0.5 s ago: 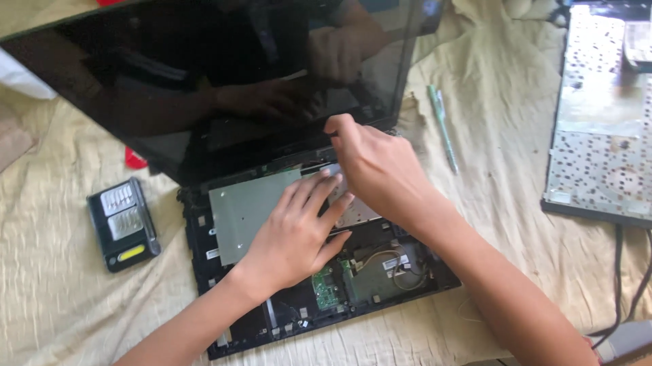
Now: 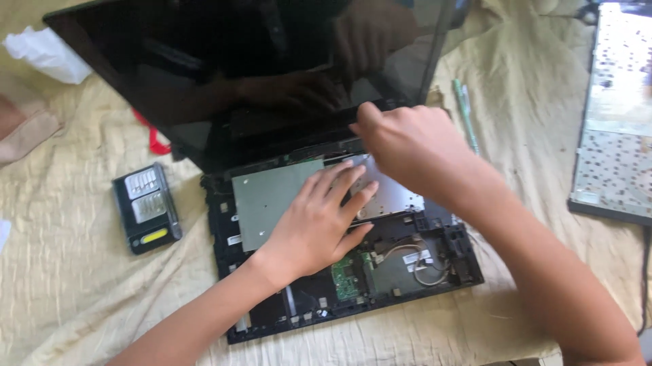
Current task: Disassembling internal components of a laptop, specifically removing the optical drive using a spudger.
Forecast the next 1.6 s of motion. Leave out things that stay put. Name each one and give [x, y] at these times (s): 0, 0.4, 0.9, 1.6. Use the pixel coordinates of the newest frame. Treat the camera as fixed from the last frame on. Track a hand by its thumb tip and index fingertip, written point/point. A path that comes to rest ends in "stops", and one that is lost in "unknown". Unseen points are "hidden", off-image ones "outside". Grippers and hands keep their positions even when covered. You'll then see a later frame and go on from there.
right hand: [354, 135]/[374, 132] [361, 146]/[371, 136] [371, 144]/[370, 138] [364, 153]/[363, 142]

